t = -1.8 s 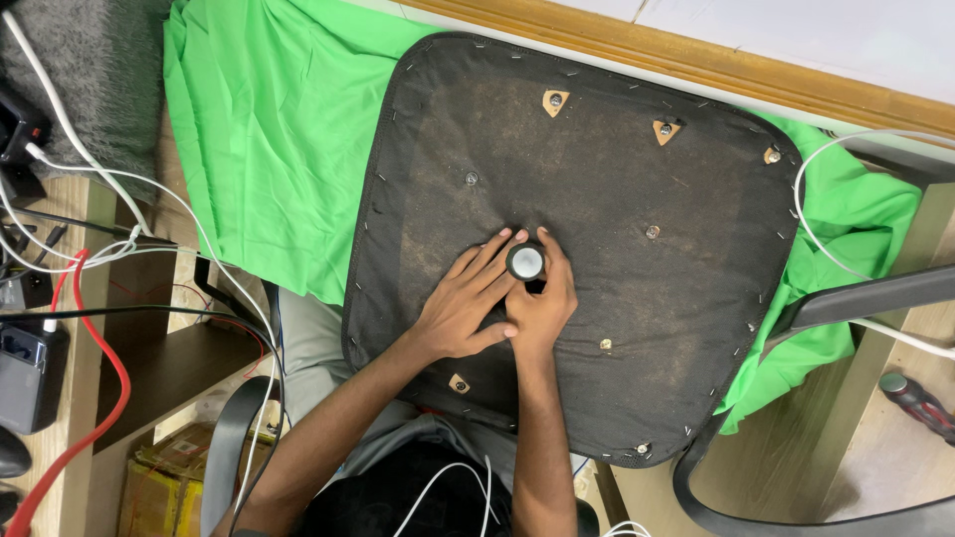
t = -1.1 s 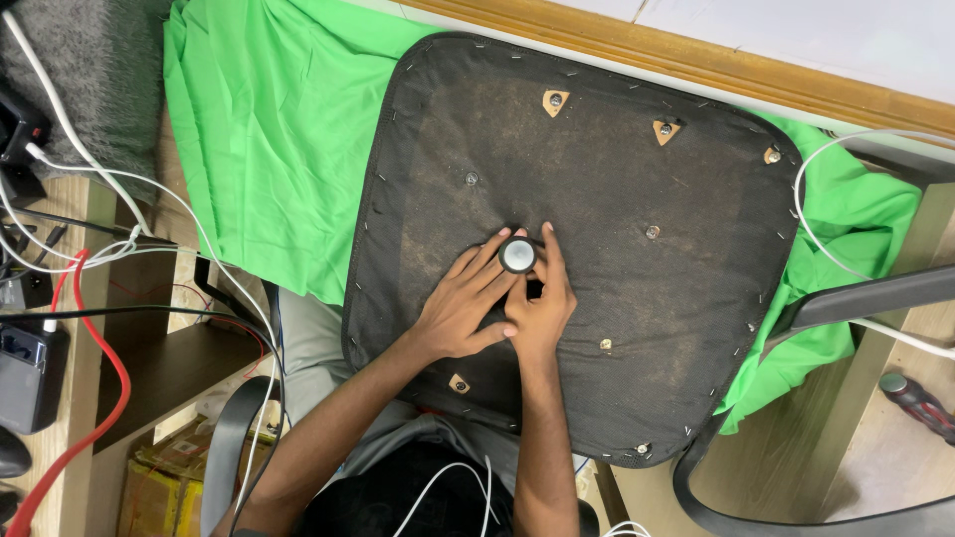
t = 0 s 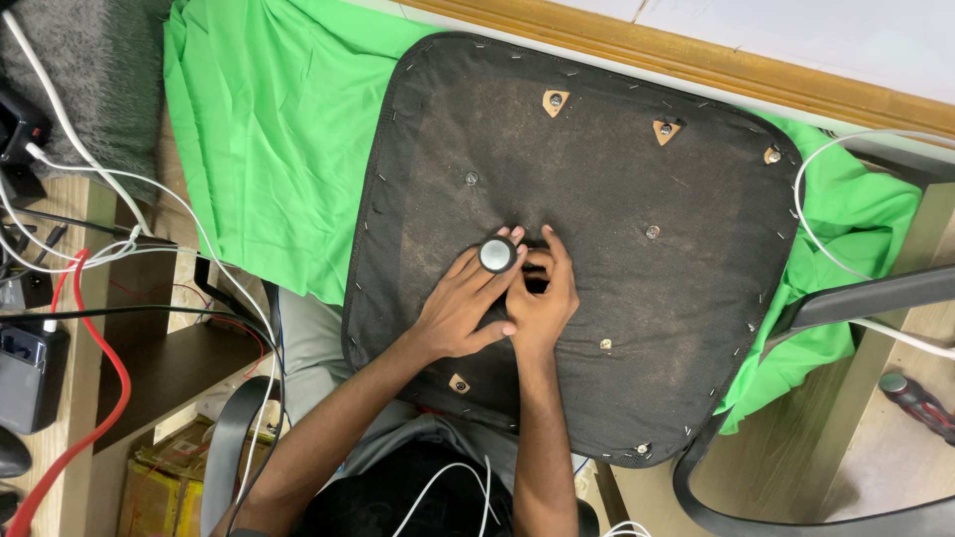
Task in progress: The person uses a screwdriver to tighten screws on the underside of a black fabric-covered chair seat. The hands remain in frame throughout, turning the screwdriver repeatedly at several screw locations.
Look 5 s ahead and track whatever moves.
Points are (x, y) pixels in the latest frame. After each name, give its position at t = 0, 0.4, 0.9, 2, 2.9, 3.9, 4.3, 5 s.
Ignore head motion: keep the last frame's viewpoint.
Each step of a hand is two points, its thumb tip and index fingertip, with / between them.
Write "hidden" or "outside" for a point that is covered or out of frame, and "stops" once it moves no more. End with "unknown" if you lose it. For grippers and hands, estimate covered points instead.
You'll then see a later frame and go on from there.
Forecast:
black and red screwdriver with silver end cap: (501, 255) (513, 272) (526, 245) (522, 242) (520, 248) (502, 272) (503, 280) (522, 267)
right hand: (517, 256)/(546, 227) (527, 263)/(544, 229) (526, 265)/(544, 234) (527, 268)/(526, 247) (524, 269)/(522, 269) (518, 264)/(517, 259) (512, 260)/(519, 264) (519, 264)/(550, 228)

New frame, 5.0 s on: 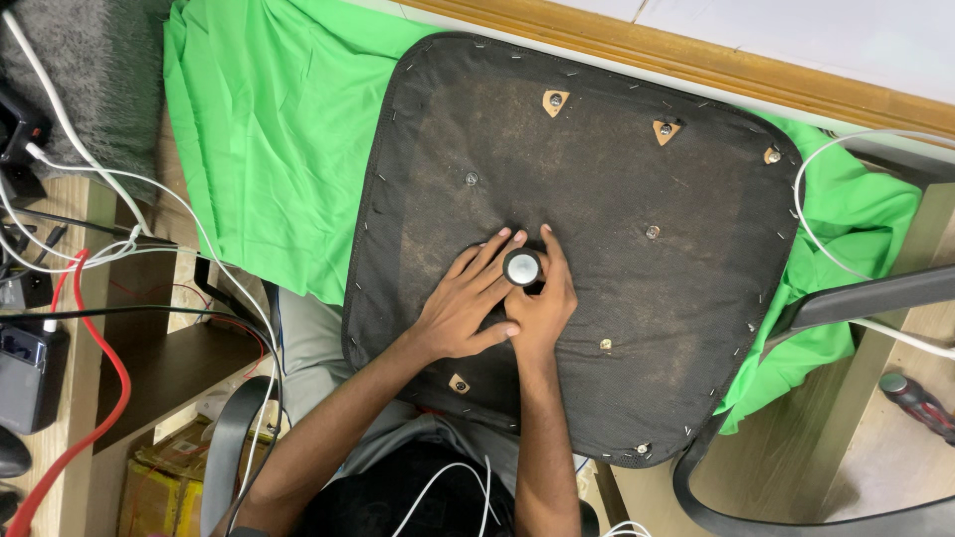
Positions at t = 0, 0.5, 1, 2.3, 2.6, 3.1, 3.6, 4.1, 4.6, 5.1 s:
black and red screwdriver with silver end cap: (522, 267) (524, 282) (518, 279) (528, 264) (531, 268) (514, 259) (519, 267) (525, 271) (502, 258) (524, 276)

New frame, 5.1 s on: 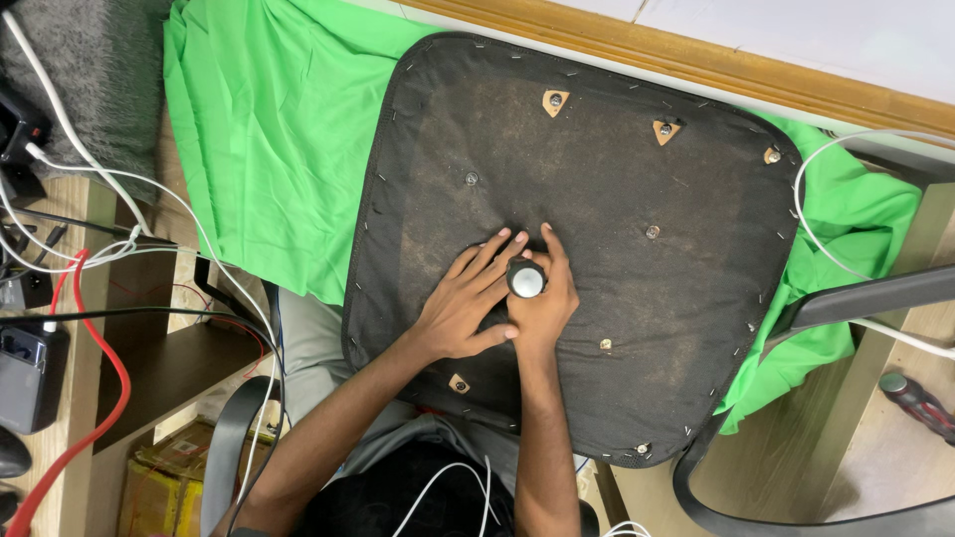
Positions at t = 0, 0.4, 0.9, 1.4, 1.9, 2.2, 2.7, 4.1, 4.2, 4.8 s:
black and red screwdriver with silver end cap: (524, 276) (526, 286) (514, 289) (510, 290) (509, 296) (513, 302) (534, 342) (557, 234) (554, 231) (542, 227)
left hand: (518, 331)/(523, 255) (518, 332)/(522, 258) (518, 331)/(521, 253) (517, 329)/(523, 251) (518, 322)/(523, 249) (517, 325)/(524, 252) (520, 353)/(531, 266) (504, 301)/(511, 269) (504, 300)/(510, 268) (498, 306)/(503, 278)
right hand: (522, 254)/(546, 228) (521, 256)/(547, 229) (515, 255)/(545, 228) (516, 254)/(544, 229) (520, 253)/(542, 232) (516, 257)/(534, 235) (515, 327)/(532, 294) (523, 248)/(514, 228) (521, 246)/(513, 229) (517, 249)/(514, 240)

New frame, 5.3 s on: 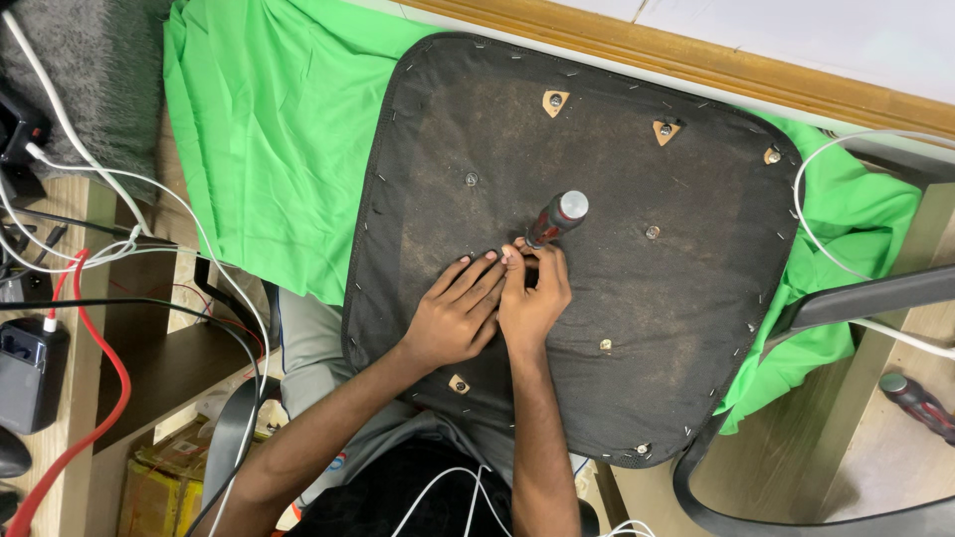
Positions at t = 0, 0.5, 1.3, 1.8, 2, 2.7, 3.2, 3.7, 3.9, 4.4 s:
black and red screwdriver with silver end cap: (548, 225) (540, 230) (557, 239) (572, 261) (572, 279) (601, 320) (629, 319) (536, 331) (532, 323) (545, 304)
left hand: (497, 312)/(504, 275) (494, 314)/(505, 274) (494, 315)/(506, 274) (492, 315)/(505, 277) (490, 312)/(506, 280) (497, 320)/(502, 262) (487, 333)/(504, 318) (490, 331)/(505, 307) (492, 334)/(508, 304) (494, 333)/(509, 296)
right hand: (510, 249)/(519, 243) (511, 250)/(518, 247) (515, 250)/(523, 250) (525, 257)/(524, 254) (525, 273)/(523, 272) (551, 294)/(548, 293) (560, 302)/(564, 301) (528, 311)/(519, 304) (526, 307)/(518, 300) (524, 299)/(520, 294)

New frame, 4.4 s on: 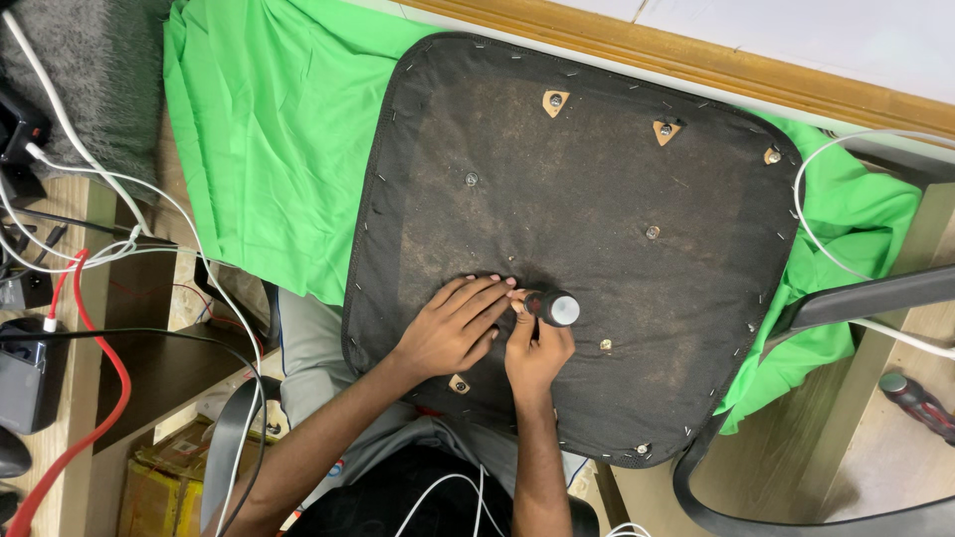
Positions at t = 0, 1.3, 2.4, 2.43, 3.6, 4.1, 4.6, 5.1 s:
black and red screwdriver with silver end cap: (545, 304) (555, 318) (565, 321) (565, 321) (540, 313) (549, 314) (555, 304) (558, 302)

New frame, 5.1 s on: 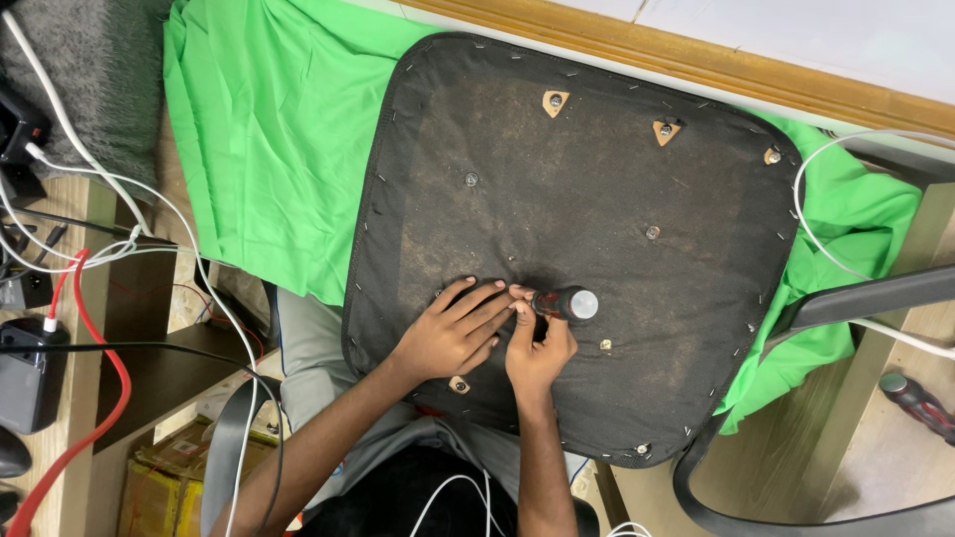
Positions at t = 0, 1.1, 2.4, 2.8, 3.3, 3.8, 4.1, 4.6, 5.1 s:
black and red screwdriver with silver end cap: (558, 303) (566, 316) (560, 334) (552, 324) (560, 327) (556, 318) (560, 313) (560, 325) (561, 370)
right hand: (526, 300)/(528, 294) (527, 304)/(519, 296) (527, 303)/(520, 302) (518, 299)/(513, 296) (529, 301)/(523, 298) (519, 298)/(522, 300) (521, 299)/(524, 300) (520, 306)/(519, 301) (516, 327)/(516, 325)

